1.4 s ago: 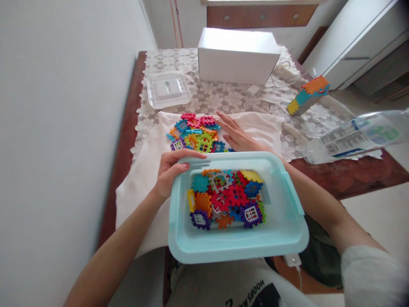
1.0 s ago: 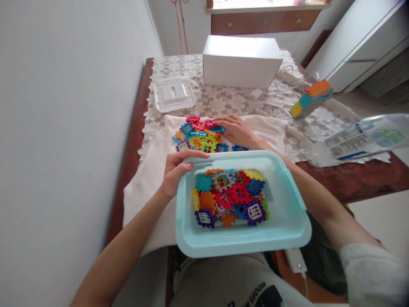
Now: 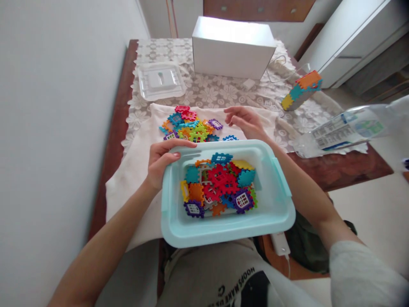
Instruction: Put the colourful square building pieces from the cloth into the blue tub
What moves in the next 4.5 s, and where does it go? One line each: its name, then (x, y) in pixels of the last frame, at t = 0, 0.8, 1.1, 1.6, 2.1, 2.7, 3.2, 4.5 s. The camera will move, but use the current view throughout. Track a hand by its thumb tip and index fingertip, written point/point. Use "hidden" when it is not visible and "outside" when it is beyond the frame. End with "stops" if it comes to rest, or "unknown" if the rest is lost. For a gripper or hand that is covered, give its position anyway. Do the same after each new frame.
purple piece with white window: (215, 125) (222, 132) (227, 135) (228, 135) (238, 124) (241, 181) (245, 206) (245, 206)
blue square window piece: (230, 139) hidden hidden hidden hidden (229, 169) (235, 168) (235, 168)
orange piece with white window: hidden (211, 130) (211, 130) (211, 130) (211, 130) (211, 130) (216, 134) (238, 178)
right hand: (231, 120)/(221, 113) (217, 135)/(216, 129) (218, 140)/(222, 134) (222, 143)/(224, 139) (223, 119)/(232, 126) (279, 94)/(242, 98) (218, 143)/(210, 134) (277, 123)/(244, 134)

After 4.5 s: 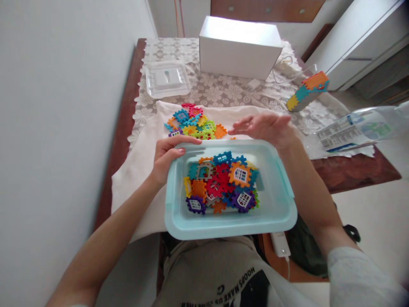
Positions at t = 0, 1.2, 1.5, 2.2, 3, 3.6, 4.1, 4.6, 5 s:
orange piece with white window: (240, 175) (223, 201) stops
lime green piece with white window: hidden hidden hidden (221, 131) (226, 120) (224, 122) (223, 124) (216, 131) (213, 128)
bunch of grey, orange and green pieces: hidden hidden (219, 135) (229, 133) (234, 127) (233, 127) (232, 126) (229, 134) (228, 134)

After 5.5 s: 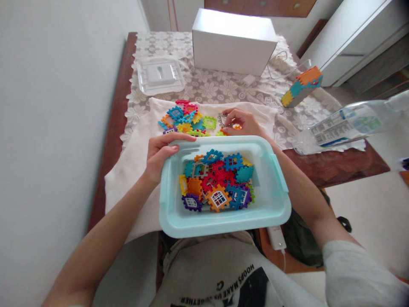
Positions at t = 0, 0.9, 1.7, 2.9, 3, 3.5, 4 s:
bunch of grey, orange and green pieces: (228, 125) (223, 132) (222, 133) (222, 129) (222, 128) (224, 130) (225, 131)
right hand: (222, 131)/(226, 128) (218, 143)/(217, 138) (218, 143)/(216, 139) (218, 130)/(216, 118) (219, 129)/(216, 120) (222, 126)/(220, 123) (223, 141)/(221, 132)

